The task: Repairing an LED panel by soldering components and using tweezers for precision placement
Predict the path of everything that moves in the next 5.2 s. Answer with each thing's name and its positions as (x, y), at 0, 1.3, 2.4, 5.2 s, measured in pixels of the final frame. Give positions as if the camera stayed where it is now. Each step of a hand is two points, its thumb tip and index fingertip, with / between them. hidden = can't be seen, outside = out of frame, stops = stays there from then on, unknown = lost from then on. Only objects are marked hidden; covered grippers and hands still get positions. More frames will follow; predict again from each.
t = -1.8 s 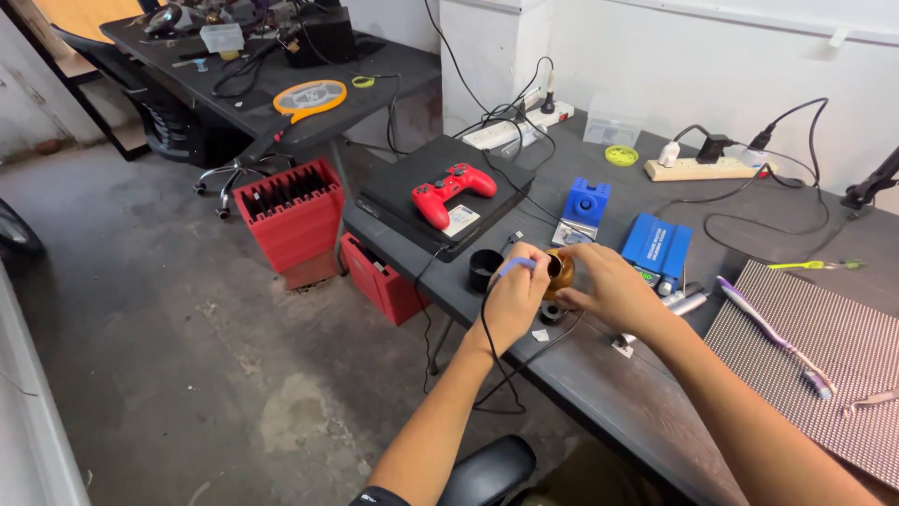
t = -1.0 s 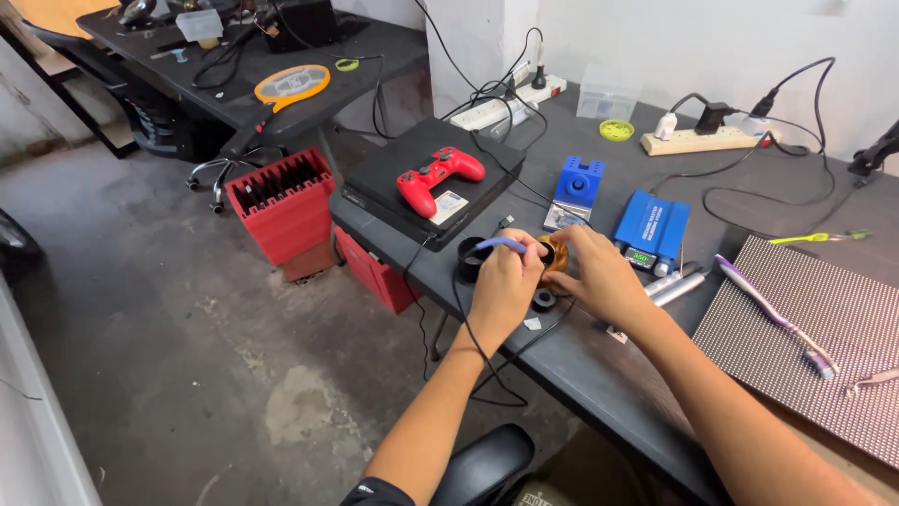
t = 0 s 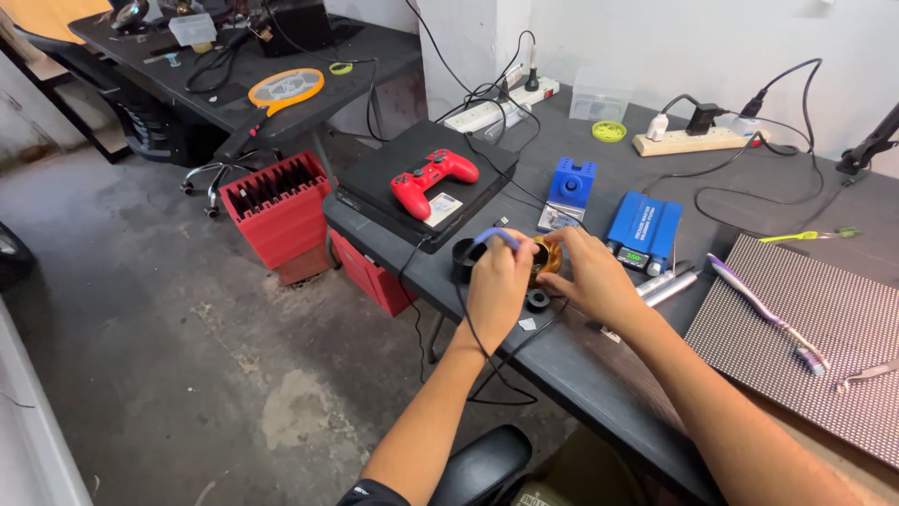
blue-handled soldering iron: (508, 240) (511, 245) (509, 242) (522, 193)

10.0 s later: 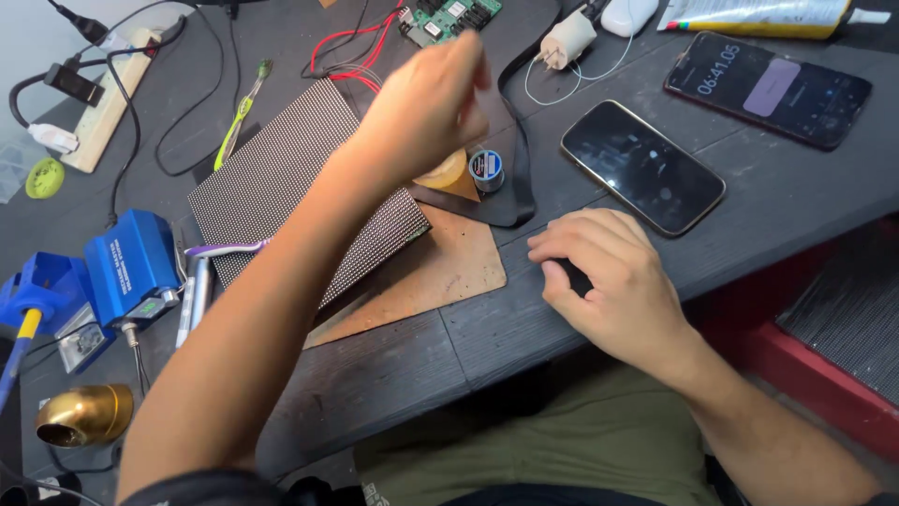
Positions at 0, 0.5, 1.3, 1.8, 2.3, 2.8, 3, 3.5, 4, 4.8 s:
left hand: (461, 114)/(475, 91) (451, 82)/(471, 65) (392, 295)/(374, 301) (269, 340)/(227, 314) (262, 344)/(228, 311) (415, 266)/(406, 271) (436, 239)/(430, 243) (461, 187)/(451, 179) (444, 83)/(452, 80) (374, 247)/(372, 240)
right hand: (551, 263)/(537, 260) (550, 261)/(542, 259) (518, 276)/(507, 270) (491, 297)/(472, 281) (501, 274)/(492, 267) (506, 281)/(495, 262) (511, 280)/(498, 260) (523, 277)/(511, 260) (517, 285)/(515, 265) (493, 283)/(494, 261)

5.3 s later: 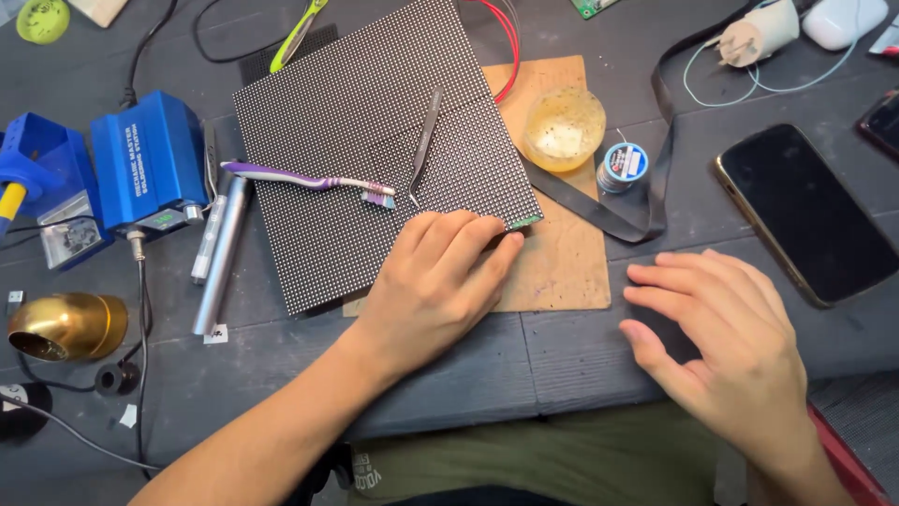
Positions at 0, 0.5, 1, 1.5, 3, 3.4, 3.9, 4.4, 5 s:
left hand: (503, 259)/(513, 239) (499, 245)/(512, 232) (498, 244)/(514, 229) (503, 245)/(516, 229) (491, 247)/(528, 228) (509, 254)/(525, 234) (296, 237)/(267, 236) (315, 334)/(239, 290) (328, 311)/(270, 274)
right hand: (628, 319)/(632, 297) (624, 315)/(625, 295) (621, 317)/(623, 297) (621, 318)/(624, 297) (623, 314)/(628, 297) (620, 316)/(626, 299) (607, 327)/(602, 307) (606, 332)/(604, 302) (600, 351)/(598, 318)

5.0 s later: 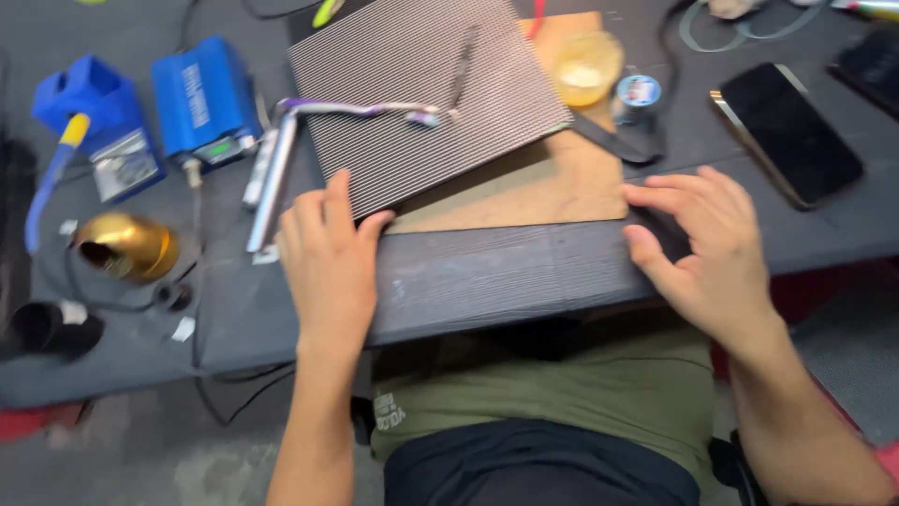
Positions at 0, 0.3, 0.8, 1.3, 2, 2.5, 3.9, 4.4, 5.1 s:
square LED panel: (426, 91) (426, 90) (423, 93) (422, 99) (407, 114) (403, 106) (371, 103) (359, 99) (396, 79)
brown cardboard sheet: (534, 180) (534, 180) (534, 180) (534, 180) (534, 180) (534, 180) (503, 157) (512, 153) (534, 183)
left hand: (387, 216)/(343, 175) (392, 210)/(350, 172) (409, 206)/(353, 152) (387, 203)/(352, 155) (358, 190)/(339, 148) (358, 179)/(336, 146) (376, 144)/(341, 112) (378, 124)/(341, 95) (384, 135)/(343, 100)
right hand: (630, 229)/(629, 200) (638, 251)/(627, 205) (621, 215)/(626, 180) (590, 152)/(602, 86) (560, 254)/(562, 229) (576, 243)/(576, 213) (626, 211)/(626, 204) (665, 190)/(656, 188) (677, 232)/(669, 227)

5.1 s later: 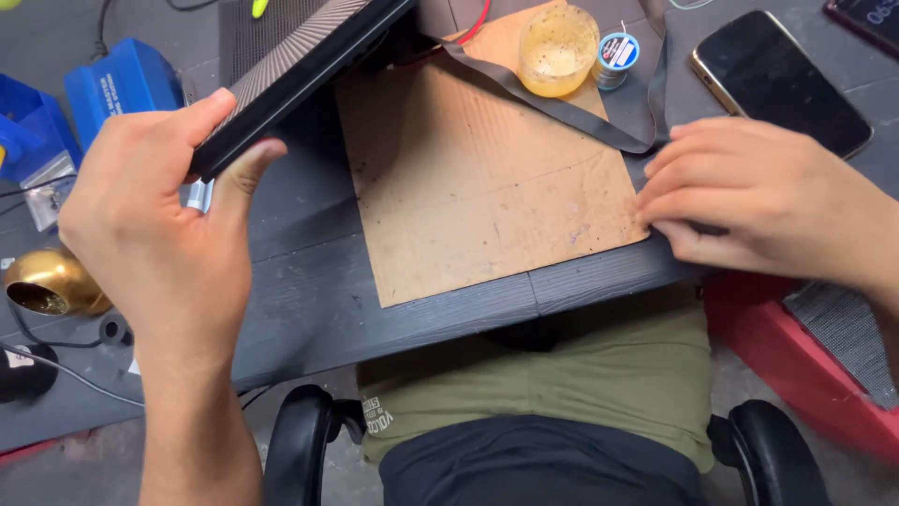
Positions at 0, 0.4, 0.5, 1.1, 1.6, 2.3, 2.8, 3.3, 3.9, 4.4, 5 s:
square LED panel: (309, 63) (333, 33) (349, 24) (375, 67) (394, 94) (411, 115) (425, 143) (420, 138) (408, 142) stops
brown cardboard sheet: (492, 169) (573, 191) stops
yellow flux cup: (558, 51) (563, 52) (557, 53) outside outside stops
left hand: (277, 138)/(227, 99) (264, 145)/(216, 99) (267, 151)/(218, 100) (320, 203)/(271, 144) (378, 237)/(337, 192) (435, 278)/(401, 237) (468, 314)/(449, 290) (475, 323)/(456, 292) (404, 291)/(400, 278) (410, 293)/(369, 328) (422, 298)/(388, 330)
right hand: (650, 217)/(641, 212) (551, 115)/outside (541, 106)/outside (609, 44)/outside (593, 15)/(576, 13) (599, 123)/(582, 70) (594, 168)/(596, 71) (580, 162)/(586, 65) outside outside outside

